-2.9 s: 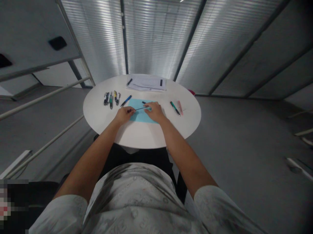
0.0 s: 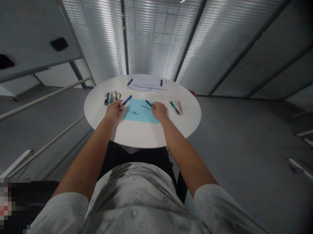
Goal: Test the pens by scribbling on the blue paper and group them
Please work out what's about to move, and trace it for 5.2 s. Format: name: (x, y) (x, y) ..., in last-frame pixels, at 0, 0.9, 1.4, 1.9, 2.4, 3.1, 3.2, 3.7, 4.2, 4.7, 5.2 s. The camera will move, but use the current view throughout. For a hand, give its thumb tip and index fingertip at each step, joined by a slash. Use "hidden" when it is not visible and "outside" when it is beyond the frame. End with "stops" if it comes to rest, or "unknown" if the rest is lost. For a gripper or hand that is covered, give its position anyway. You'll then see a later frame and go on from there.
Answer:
black pen: (151, 105) (161, 98) (153, 104) (148, 109) (151, 102) (151, 96) (148, 99) (146, 103) (144, 96) (142, 99) (142, 102)
left hand: (122, 102)/(121, 101) (121, 103)/(121, 101) (121, 103)/(121, 102) (122, 102)/(121, 101) (122, 103)/(121, 102) (122, 102)/(121, 102) (122, 102)/(121, 102) (122, 102)/(121, 102) (135, 108)/(136, 106) (139, 110)/(138, 111) (134, 107)/(134, 109)
right hand: (153, 108)/(151, 105) (160, 100)/(160, 97) (152, 107)/(150, 104) (149, 109)/(148, 109) (150, 103)/(150, 103) (153, 105)/(147, 101) (152, 107)/(145, 103) (145, 109)/(144, 110) (141, 105)/(141, 104) (139, 105)/(140, 105) (143, 108)/(139, 98)

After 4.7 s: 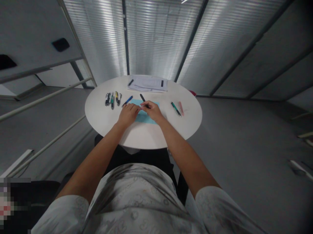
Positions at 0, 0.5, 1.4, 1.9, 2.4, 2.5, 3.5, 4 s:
black pen: (145, 101) (144, 104) (144, 109) (144, 110) (144, 110) (143, 111) (154, 101) hidden
left hand: (140, 111)/(139, 112) (135, 107)/(135, 110) (134, 109)/(136, 109) (134, 109)/(137, 109) (134, 110)/(137, 111) (135, 111)/(138, 109) (135, 113)/(137, 112) (136, 114)/(137, 115)
right hand: (140, 106)/(142, 106) (144, 109)/(140, 99) (141, 110)/(136, 104) (140, 112)/(137, 109) (139, 112)/(138, 110) (139, 113)/(138, 110) (155, 96)/(151, 98) (152, 99)/(149, 96)

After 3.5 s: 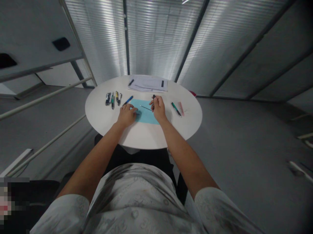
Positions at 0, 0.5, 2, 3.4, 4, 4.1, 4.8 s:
black pen: (154, 101) hidden (141, 109) (143, 110) (147, 104) (148, 104) (142, 110)
thin ink refill: (146, 108) (146, 108) (133, 105) hidden hidden hidden hidden
right hand: (155, 96)/(151, 98) (152, 99)/(149, 96) (141, 109)/(135, 105) (139, 109)/(137, 109) (144, 103)/(142, 102) (145, 103)/(143, 102) (141, 110)/(136, 108)

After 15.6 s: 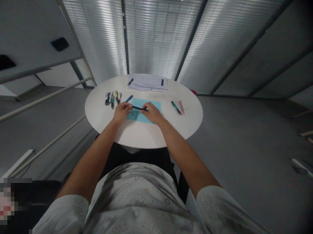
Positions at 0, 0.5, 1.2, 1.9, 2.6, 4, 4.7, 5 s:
black pen: (140, 109) (139, 108) (139, 107) (143, 107) (160, 92) (160, 102) (152, 106) (157, 105)
left hand: (133, 106)/(131, 107) (132, 105)/(129, 107) (131, 104)/(128, 107) (132, 105)/(130, 110) (133, 111)/(134, 110) (134, 112)/(135, 112) stops
right hand: (141, 110)/(142, 110) (141, 109)/(142, 111) (142, 107)/(143, 110) (145, 99)/(148, 104) (162, 94)/(166, 95) (161, 91)/(156, 98) (148, 105)/(147, 109) (153, 103)/(152, 107)

